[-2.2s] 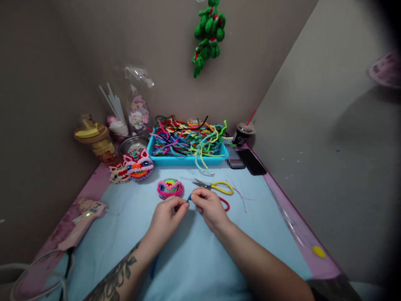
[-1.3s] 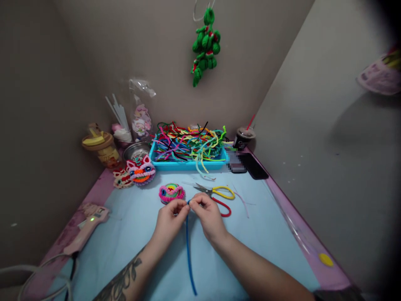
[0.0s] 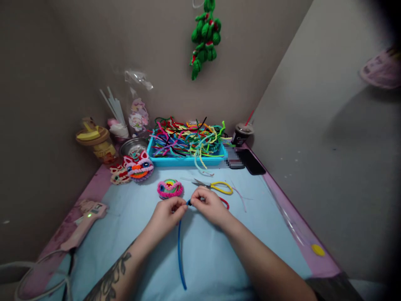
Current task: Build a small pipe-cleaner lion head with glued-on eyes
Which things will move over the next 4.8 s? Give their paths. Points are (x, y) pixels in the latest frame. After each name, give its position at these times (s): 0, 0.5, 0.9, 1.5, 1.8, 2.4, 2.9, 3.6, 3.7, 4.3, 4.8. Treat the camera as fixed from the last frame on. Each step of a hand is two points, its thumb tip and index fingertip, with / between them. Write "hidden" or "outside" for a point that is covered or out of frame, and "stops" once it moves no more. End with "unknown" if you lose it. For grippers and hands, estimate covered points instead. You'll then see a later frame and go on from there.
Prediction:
blue pipe cleaner with coiled eye: (179, 238) (200, 230) (187, 230) (185, 233) (187, 237) (188, 244) (190, 243) (192, 242) (192, 242) (190, 241) (190, 232)
left hand: (188, 207)/(187, 210) (194, 204)/(190, 206) (187, 203)/(186, 204) (185, 203)/(185, 199) (187, 204)/(186, 209) (188, 202)/(183, 210) (188, 200)/(185, 207) stops
right hand: (192, 200)/(194, 205) (189, 195)/(192, 201) (191, 196)/(193, 201) (191, 198)/(192, 204) (189, 201)/(190, 207) (188, 205)/(186, 202) (189, 202)/(185, 200) (188, 204)/(183, 200) (188, 204)/(183, 200) (189, 203)/(184, 200) (190, 200)/(190, 202)

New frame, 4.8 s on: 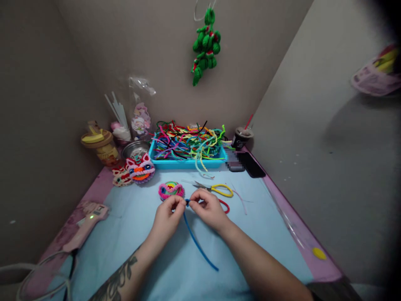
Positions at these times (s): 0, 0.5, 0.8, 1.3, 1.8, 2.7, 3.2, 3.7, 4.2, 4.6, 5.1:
blue pipe cleaner with coiled eye: (191, 233) (189, 236) (190, 236) (184, 241) (189, 238) (194, 232) (189, 233) (188, 203) (171, 234) (172, 234) (190, 236)

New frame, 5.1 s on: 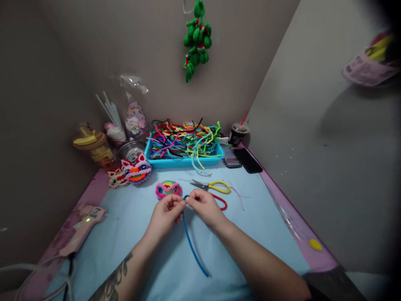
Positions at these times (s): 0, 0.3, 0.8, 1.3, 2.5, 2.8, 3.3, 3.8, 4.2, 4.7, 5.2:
blue pipe cleaner with coiled eye: (187, 235) (190, 231) (190, 230) (191, 232) (184, 200) (190, 205) (198, 186) (197, 180) (192, 181) (191, 183) (194, 184)
left hand: (188, 202)/(183, 204) (187, 201)/(184, 202) (188, 203)/(184, 202) (185, 199)/(183, 206) (171, 190)/(170, 195) (177, 193)/(175, 197) (180, 197)/(181, 199) (184, 198)/(184, 199) (186, 207)/(186, 198) (189, 207)/(187, 209) (187, 205)/(185, 213)
right hand: (186, 199)/(193, 204) (187, 199)/(193, 204) (187, 201)/(193, 205) (183, 202)/(190, 206) (176, 224)/(168, 225) (178, 203)/(179, 199) (183, 197)/(185, 197) (187, 195)/(193, 199) (188, 201)/(195, 204) (189, 206)/(197, 208) (189, 205)/(195, 206)

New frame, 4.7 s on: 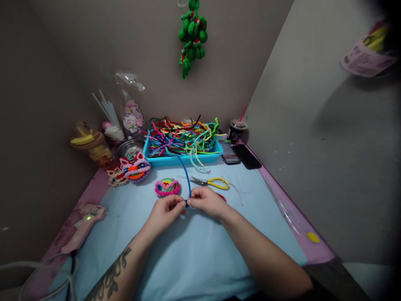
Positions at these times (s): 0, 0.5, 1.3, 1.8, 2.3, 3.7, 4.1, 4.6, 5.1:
blue pipe cleaner with coiled eye: (189, 181) (192, 181) (191, 178) (194, 178) (190, 178) (185, 165) (170, 154) (153, 137) (134, 129)
scissors with red and yellow handles: (207, 183) (207, 183) (207, 183) (207, 183) (203, 183) hidden (182, 170) (177, 152) (174, 140)
left hand: (188, 204)/(186, 206) (185, 202)/(183, 210) (186, 199)/(186, 206) (185, 197)/(184, 206) (180, 195)/(178, 205) (171, 187)/(170, 194) (168, 159)/(166, 168) (153, 138)/(151, 144) (137, 131)/(138, 139)
right hand: (187, 203)/(195, 205) (187, 202)/(194, 203) (186, 197)/(192, 200) (184, 194)/(191, 199) (196, 191)/(198, 191) unknown

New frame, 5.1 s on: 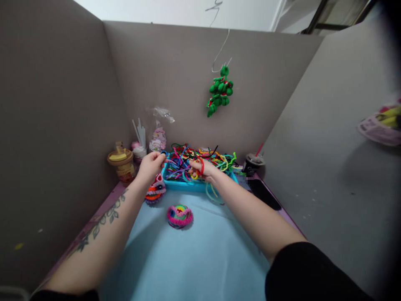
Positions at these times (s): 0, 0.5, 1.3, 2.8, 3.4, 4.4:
blue pipe cleaner with coiled eye: (164, 153) (160, 189) (176, 211) (200, 244) (199, 240) (199, 229)
scissors with red and yellow handles: (195, 167) (214, 161) (218, 206) (218, 203) stops
left hand: (166, 155)/(165, 162) (163, 190)/(163, 198) (179, 211)/(176, 221) (198, 250)/(195, 254) (199, 243)/(193, 249) (200, 231)/(195, 241)
right hand: (187, 158)/(190, 169) (203, 158)/(213, 162) (223, 210)/(223, 209) (202, 244)/(200, 244) (203, 243)/(199, 234) (203, 233)/(204, 236)

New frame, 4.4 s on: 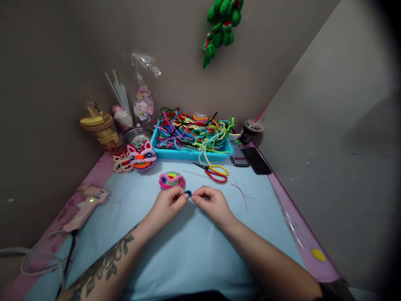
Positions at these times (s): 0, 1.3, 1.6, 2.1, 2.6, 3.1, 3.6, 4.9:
blue pipe cleaner with coiled eye: (189, 193) (191, 198) (190, 198) (192, 196) (192, 198) (196, 200) (190, 210) (190, 198)
left hand: (189, 195)/(184, 204) (190, 196)/(186, 203) (189, 196)/(186, 202) (189, 199)/(194, 192) (189, 198)/(194, 195) (192, 197)/(188, 207) (192, 206)/(187, 213) (185, 198)/(185, 201)
right hand: (192, 197)/(194, 199) (193, 198)/(195, 200) (192, 198)/(194, 201) (194, 198)/(198, 199) (193, 199)/(197, 200) (206, 204)/(198, 204) (198, 215)/(190, 217) (191, 200)/(194, 202)

